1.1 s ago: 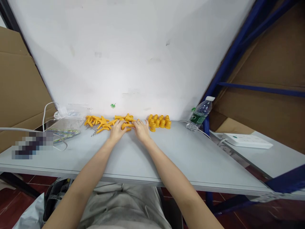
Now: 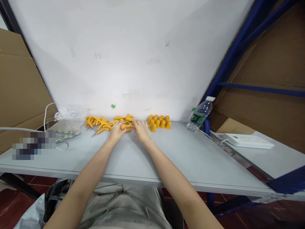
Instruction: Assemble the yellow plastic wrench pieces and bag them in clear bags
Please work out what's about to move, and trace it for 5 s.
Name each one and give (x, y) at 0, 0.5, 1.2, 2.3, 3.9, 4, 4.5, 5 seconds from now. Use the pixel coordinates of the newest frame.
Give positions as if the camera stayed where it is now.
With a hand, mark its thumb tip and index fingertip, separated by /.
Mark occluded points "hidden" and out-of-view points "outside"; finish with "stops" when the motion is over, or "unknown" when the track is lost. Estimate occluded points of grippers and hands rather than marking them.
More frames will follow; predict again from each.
yellow T-handle corkscrew: (124, 127) (124, 127) (125, 128) (126, 127) (114, 122) (112, 119) (103, 122) hidden
yellow plastic sleeve cap: (132, 126) (133, 127) (133, 126) (140, 123) hidden (161, 125) (162, 124) hidden
left hand: (124, 128)/(126, 123) (124, 128)/(125, 124) (124, 129)/(126, 125) (126, 129)/(126, 125) (119, 120)/(118, 121) (115, 119)/(115, 117) (107, 124)/(108, 118) (119, 124)/(120, 123)
right hand: (136, 127)/(131, 125) (136, 127)/(131, 125) (137, 128)/(130, 126) (142, 122)/(138, 120) unknown

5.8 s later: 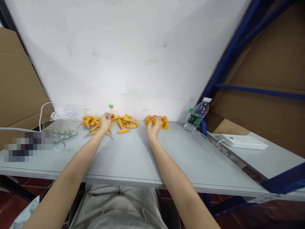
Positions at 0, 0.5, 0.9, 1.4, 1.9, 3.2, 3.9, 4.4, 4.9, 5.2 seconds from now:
yellow T-handle corkscrew: hidden (124, 129) (120, 123) (121, 125) (121, 127) (108, 121) (102, 122) hidden hidden hidden
yellow plastic sleeve cap: hidden hidden (128, 128) (129, 127) (130, 126) (165, 127) (164, 124) (162, 128) stops
left hand: (111, 115)/(112, 116) (130, 129)/(132, 128) (118, 125)/(120, 118) (119, 127)/(122, 119) (122, 131)/(123, 125) (109, 123)/(108, 120) (105, 125)/(107, 121) (107, 125)/(107, 122) (119, 129)/(121, 128) (124, 134)/(122, 132)

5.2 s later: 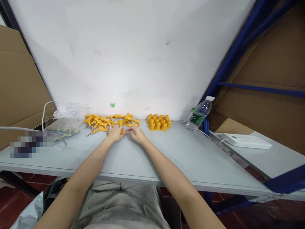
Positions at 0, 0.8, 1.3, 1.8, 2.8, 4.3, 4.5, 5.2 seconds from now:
yellow T-handle corkscrew: (122, 131) (128, 131) (124, 125) (123, 126) (121, 128) (124, 127) (124, 127) (113, 118)
yellow plastic sleeve cap: (121, 123) (131, 125) (131, 125) (130, 125) (129, 125) (133, 124) (135, 125) (174, 121)
left hand: (126, 132)/(123, 131) (132, 132)/(131, 132) (125, 125)/(127, 121) (124, 127)/(125, 123) (125, 127)/(124, 128) (125, 129)/(125, 125) (127, 130)/(127, 127) (116, 119)/(116, 121)
right hand: (131, 131)/(126, 131) (133, 126)/(129, 124) (132, 125)/(128, 122) (134, 126)/(128, 123) (132, 125)/(128, 127) (137, 126)/(133, 125) (138, 125)/(134, 125) (170, 121)/(173, 119)

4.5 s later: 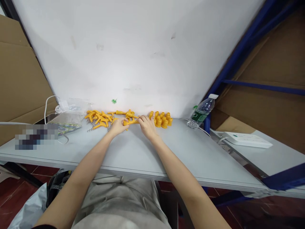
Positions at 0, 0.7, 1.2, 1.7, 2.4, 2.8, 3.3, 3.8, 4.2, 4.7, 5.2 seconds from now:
yellow T-handle corkscrew: (126, 123) (114, 113) (107, 111) (106, 115) hidden hidden hidden hidden hidden hidden hidden
yellow plastic sleeve cap: (136, 121) (176, 118) (171, 124) (171, 123) (171, 120) hidden hidden hidden hidden hidden hidden
yellow T-handle corkscrew: (112, 114) hidden hidden hidden hidden (121, 114) (121, 100) (123, 115) (126, 119) (127, 122) (127, 123)
yellow plastic sleeve cap: (120, 113) (120, 113) (120, 113) (120, 113) (120, 113) (123, 110) (127, 107) (134, 120) (134, 120) (138, 120) (136, 121)
left hand: (129, 126)/(128, 123) (118, 115)/(117, 116) (114, 115)/(110, 111) (113, 117)/(111, 114) (120, 114)/(124, 111) (125, 116)/(127, 115) (125, 101)/(125, 101) (128, 115)/(127, 110) (125, 122)/(128, 116) (126, 124)/(128, 119) (126, 124)/(128, 120)
right hand: (140, 121)/(136, 121) (171, 118)/(175, 116) (170, 126)/(172, 124) (173, 124)/(173, 121) (171, 117)/(170, 115) (169, 117)/(166, 114) (160, 117)/(158, 114) (135, 123)/(133, 119) (138, 122)/(135, 118) (140, 122)/(137, 119) (138, 123)/(135, 120)

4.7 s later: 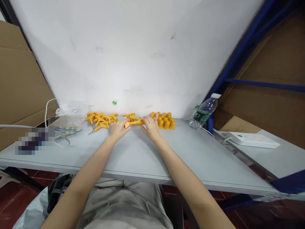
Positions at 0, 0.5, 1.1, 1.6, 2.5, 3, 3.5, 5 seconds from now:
yellow T-handle corkscrew: (128, 124) (127, 125) (128, 124) (127, 124) (121, 116) (116, 117) hidden (114, 117)
yellow plastic sleeve cap: (139, 122) (137, 123) (137, 122) (137, 123) (155, 119) (165, 130) (158, 128) (156, 127)
left hand: (127, 126)/(129, 121) (127, 126)/(129, 121) (127, 126)/(129, 121) (127, 126)/(129, 121) (122, 120)/(122, 119) (119, 117)/(117, 114) unknown
right hand: (141, 123)/(138, 120) (139, 124)/(136, 121) (140, 124)/(136, 122) (139, 125)/(135, 119) (152, 119)/(153, 117) (166, 126)/(167, 125) (156, 126)/(158, 125) (130, 118)/(129, 117)

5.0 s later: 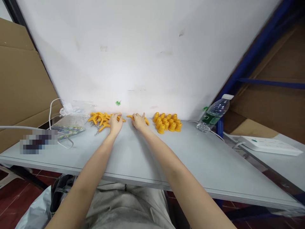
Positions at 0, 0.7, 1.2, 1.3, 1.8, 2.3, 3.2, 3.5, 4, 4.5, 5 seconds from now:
yellow T-handle corkscrew: (145, 120) (129, 119) (128, 120) (128, 120) (131, 125) (126, 121) (114, 116) (115, 113) (116, 116) hidden hidden
yellow plastic sleeve cap: hidden (138, 119) (139, 122) (140, 122) (142, 125) (157, 118) (166, 127) (169, 129) (168, 126) (169, 129) (169, 129)
left hand: (120, 118)/(123, 116) (126, 122)/(128, 117) (126, 122)/(128, 117) (127, 122)/(129, 118) (132, 126)/(133, 121) (127, 123)/(127, 120) (118, 116)/(116, 113) (118, 117)/(118, 112) (124, 118)/(120, 115) (133, 121)/(135, 121) (133, 113)/(134, 112)
right hand: (134, 119)/(132, 118) (141, 120)/(141, 114) (142, 125)/(140, 120) (145, 125)/(140, 120) (145, 125)/(142, 123) (155, 119)/(155, 117) unknown

